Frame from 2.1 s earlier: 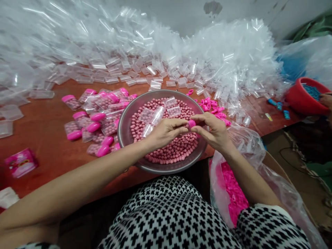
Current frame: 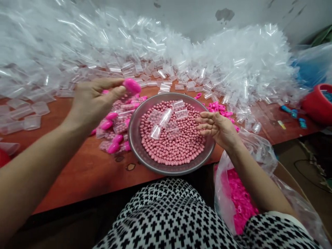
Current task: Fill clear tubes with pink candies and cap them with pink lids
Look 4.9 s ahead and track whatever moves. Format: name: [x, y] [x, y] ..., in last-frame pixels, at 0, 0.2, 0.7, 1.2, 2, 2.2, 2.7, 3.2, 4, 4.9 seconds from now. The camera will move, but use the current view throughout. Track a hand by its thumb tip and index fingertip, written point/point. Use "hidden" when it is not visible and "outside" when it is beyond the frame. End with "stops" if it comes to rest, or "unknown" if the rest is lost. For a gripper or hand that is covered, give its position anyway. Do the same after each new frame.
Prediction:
clear plastic tube: [181, 114] [181, 114] [182, 115] [190, 144] hidden hidden hidden [198, 135] [201, 134] [196, 140]
pink lid: hidden hidden hidden hidden hidden hidden hidden hidden [214, 127] [202, 138]
left hand: [135, 88]/[136, 82] [155, 96]/[155, 91] [184, 106]/[183, 103] [201, 138]/[192, 137] [179, 145]/[176, 141] [180, 147]/[178, 142] [184, 141]/[182, 145] [204, 137]/[199, 134] [203, 137]/[204, 135] [201, 139]/[200, 142]
right hand: [214, 112]/[200, 115] [210, 115]/[201, 118] [205, 117]/[203, 111] [194, 135]/[194, 138] [199, 136]/[198, 138] [198, 136]/[198, 139] [251, 125]/[246, 127] [234, 130]/[234, 131] [215, 132]/[210, 124] [203, 144]/[195, 134]

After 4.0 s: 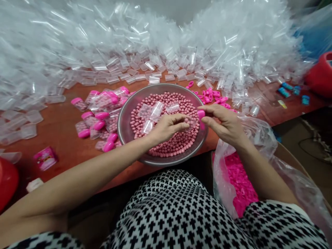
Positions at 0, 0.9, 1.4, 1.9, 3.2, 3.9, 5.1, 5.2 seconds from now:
clear plastic tube: [190, 123] [185, 130] [181, 120] [184, 122] hidden hidden hidden hidden
pink lid: [201, 114] [190, 127] [187, 116] [193, 120] hidden hidden hidden hidden
clear plastic tube: [145, 111] [145, 111] [145, 111] [145, 111] [148, 113] [168, 123] [191, 121] [191, 120]
left hand: [192, 125]/[194, 124] [189, 128]/[190, 132] [186, 120]/[190, 123] [188, 124]/[194, 121] [145, 109]/[152, 109] [176, 119]/[173, 131] [191, 123]/[190, 120] [192, 123]/[193, 118]
right hand: [202, 119]/[196, 112] [193, 133]/[182, 123] [190, 122]/[183, 110] [196, 118]/[183, 116] [189, 112]/[186, 110] [170, 123]/[167, 117] [214, 104]/[214, 101] [214, 104]/[214, 100]

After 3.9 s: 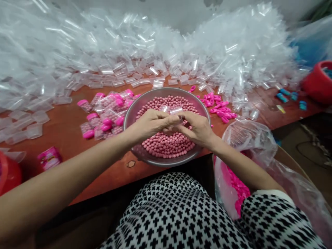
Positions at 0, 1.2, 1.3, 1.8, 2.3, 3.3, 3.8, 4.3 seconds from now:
clear plastic tube: [173, 124] [195, 122] [196, 121] [191, 122] [188, 124] [189, 127] [163, 104] hidden
pink lid: hidden hidden hidden [198, 119] [195, 122] [199, 125] [172, 99] hidden
left hand: [182, 120]/[178, 131] [195, 125]/[193, 122] [196, 124]/[196, 120] [195, 126]/[198, 124] [191, 124]/[195, 123] [193, 127]/[198, 124] [162, 104]/[167, 101] [155, 122]/[151, 122]
right hand: [175, 124]/[172, 119] [215, 108]/[215, 105] [216, 107]/[215, 103] [201, 123]/[194, 113] [198, 127]/[191, 122] [199, 123]/[189, 125] [198, 105]/[184, 111] [191, 112]/[189, 111]

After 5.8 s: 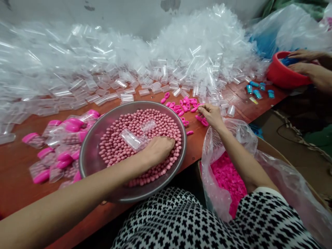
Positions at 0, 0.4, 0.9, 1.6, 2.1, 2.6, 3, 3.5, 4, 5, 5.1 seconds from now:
clear plastic tube: hidden [161, 138] [157, 139] [142, 142] [139, 140] [130, 147] [136, 146] [136, 143] [136, 146] [125, 144] [122, 145]
pink lid: hidden hidden hidden [161, 115] [142, 119] [143, 135] [147, 138] [149, 134] [142, 132] [130, 130] [129, 131]
left hand: [166, 146]/[167, 149] [165, 137]/[160, 137] [161, 143]/[165, 141] [149, 144]/[154, 136] [145, 146]/[152, 136] [142, 148]/[148, 142] [141, 146]/[153, 141] [144, 144]/[151, 141] [140, 143]/[143, 140] [129, 143]/[131, 140] [129, 144]/[131, 139]
right hand: [199, 108]/[196, 109] [193, 100]/[191, 99] [192, 103]/[192, 101] [164, 124]/[165, 117] [146, 134]/[149, 125] [148, 147]/[148, 146] [150, 148]/[152, 145] [151, 147]/[144, 122] [138, 150]/[144, 124] [130, 146]/[135, 124] [127, 148]/[130, 124]

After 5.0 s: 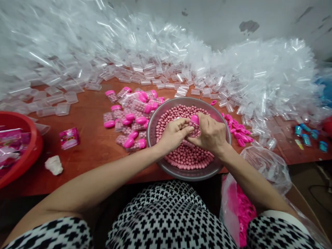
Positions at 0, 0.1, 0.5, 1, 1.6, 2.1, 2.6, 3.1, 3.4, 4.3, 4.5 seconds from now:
clear plastic tube: [193, 129] [192, 128] [132, 99] hidden hidden hidden hidden hidden hidden hidden hidden
pink lid: [195, 120] [194, 120] [140, 95] hidden hidden hidden hidden hidden hidden hidden hidden
clear plastic tube: [179, 123] [179, 123] [179, 123] [179, 123] [179, 123] [179, 123] [192, 132] [203, 139] [204, 136] stops
small bunch of clear tubes: hidden hidden hidden [181, 91] [198, 109] [176, 118] [184, 113] stops
left hand: [195, 129]/[195, 127] [194, 130]/[194, 127] [147, 103]/[148, 100] [176, 90]/[181, 88] [197, 105]/[202, 100] [187, 124]/[182, 121] [190, 142]/[188, 147] [212, 140]/[209, 138] [216, 138]/[212, 134] [213, 142]/[214, 140] [212, 141]/[212, 142]
right hand: [186, 131]/[195, 116] [184, 132]/[194, 115] [192, 129]/[196, 111] [194, 127]/[191, 122] [200, 114]/[203, 101] [187, 153]/[188, 147] [199, 123]/[195, 120] [259, 134]/[254, 132] [250, 139]/[247, 136] [217, 140]/[212, 136] [217, 142]/[214, 141]

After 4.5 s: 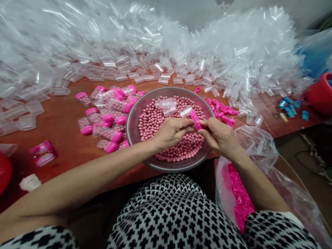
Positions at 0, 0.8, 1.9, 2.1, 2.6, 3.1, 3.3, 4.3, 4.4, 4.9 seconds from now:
clear plastic tube: [189, 125] [185, 116] [185, 114] [184, 114] [182, 114] [183, 115] [183, 116] [186, 114] stops
pink lid: [196, 120] [191, 112] [188, 110] [186, 109] [182, 108] [183, 106] [182, 107] [192, 109] stops
left hand: [195, 129]/[197, 130] [191, 120]/[190, 124] [190, 120]/[189, 122] [187, 117]/[188, 118] [184, 115]/[185, 115] [183, 113]/[183, 113] [183, 114]/[182, 115] [192, 115]/[194, 112] [192, 115]/[194, 111] [191, 112]/[192, 113]
right hand: [200, 130]/[197, 129] [187, 132]/[192, 105] [186, 124]/[186, 98] [185, 123]/[185, 97] [182, 120]/[182, 102] [179, 119]/[186, 99] [177, 120]/[186, 100] [194, 109]/[186, 101] [195, 108]/[186, 100] [191, 115]/[186, 97]

